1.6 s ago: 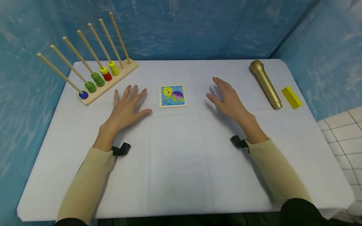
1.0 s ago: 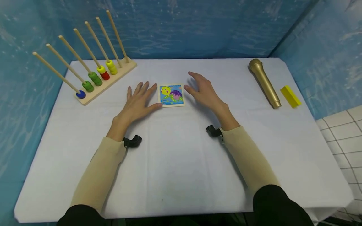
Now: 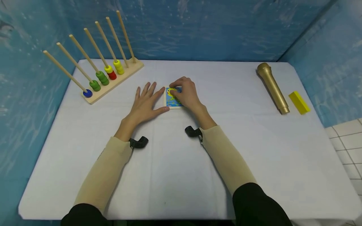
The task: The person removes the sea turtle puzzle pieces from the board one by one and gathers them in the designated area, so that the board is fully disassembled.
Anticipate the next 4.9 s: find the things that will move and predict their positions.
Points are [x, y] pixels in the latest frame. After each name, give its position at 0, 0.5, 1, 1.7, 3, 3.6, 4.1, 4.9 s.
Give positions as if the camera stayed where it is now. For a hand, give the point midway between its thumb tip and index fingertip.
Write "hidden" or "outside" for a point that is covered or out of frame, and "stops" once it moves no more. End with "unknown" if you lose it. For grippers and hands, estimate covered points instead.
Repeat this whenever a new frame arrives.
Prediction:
yellow and blue turtle-head corner puzzle piece: [170, 92] [170, 92] [170, 92] [170, 92] [170, 91] [170, 90] [173, 87] [201, 87]
right hand: [175, 89] [175, 90] [177, 88] [178, 86] [178, 86] [175, 87] [179, 82] [209, 82]

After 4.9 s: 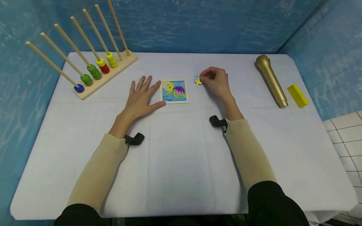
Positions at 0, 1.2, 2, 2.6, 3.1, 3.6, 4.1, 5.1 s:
right hand: [207, 76] [205, 80] [183, 80] [178, 82] [179, 81] [180, 79] [179, 80] [178, 83]

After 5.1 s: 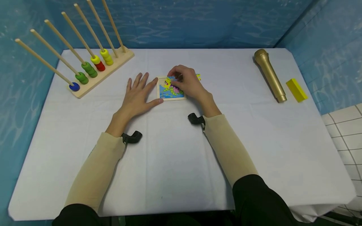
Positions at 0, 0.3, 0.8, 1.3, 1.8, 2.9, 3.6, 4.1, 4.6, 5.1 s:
blue and yellow edge puzzle piece: [170, 80] [170, 81] [171, 74] [198, 69] [214, 73] [211, 77] stops
right hand: [175, 80] [175, 80] [176, 75] [203, 68] [219, 71] [214, 68] [181, 79] stops

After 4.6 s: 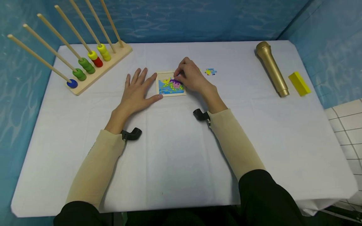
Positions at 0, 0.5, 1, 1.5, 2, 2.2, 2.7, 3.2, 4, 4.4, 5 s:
blue corner puzzle piece with purple tab: hidden hidden [178, 75] [178, 75] [179, 73] [179, 72] [187, 70] [214, 66] [225, 70] stops
right hand: [181, 77] [181, 77] [180, 75] [180, 74] [182, 72] [182, 71] [192, 65] [219, 60] [230, 63] [228, 58] [185, 70]

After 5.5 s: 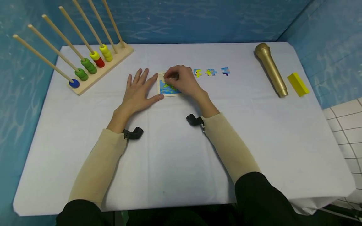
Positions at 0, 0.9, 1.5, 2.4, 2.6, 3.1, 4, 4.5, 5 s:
blue edge puzzle piece with yellow-green tab: [164, 85] [164, 83] [164, 84] [176, 81] [185, 84] [200, 85] stops
right hand: [170, 79] [169, 81] [169, 84] [182, 78] [192, 80] [207, 81] [207, 86] [201, 80] [182, 78]

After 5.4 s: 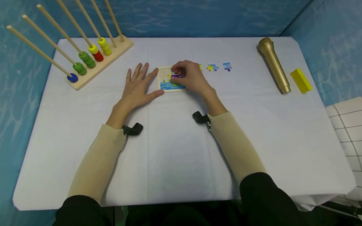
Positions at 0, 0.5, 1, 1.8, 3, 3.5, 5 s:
purple, yellow and green turtle-body puzzle piece: [173, 77] [173, 77] [174, 77] [174, 77] [184, 73] [207, 75] [216, 79]
right hand: [177, 75] [176, 77] [176, 78] [178, 78] [189, 73] [213, 70] [224, 75]

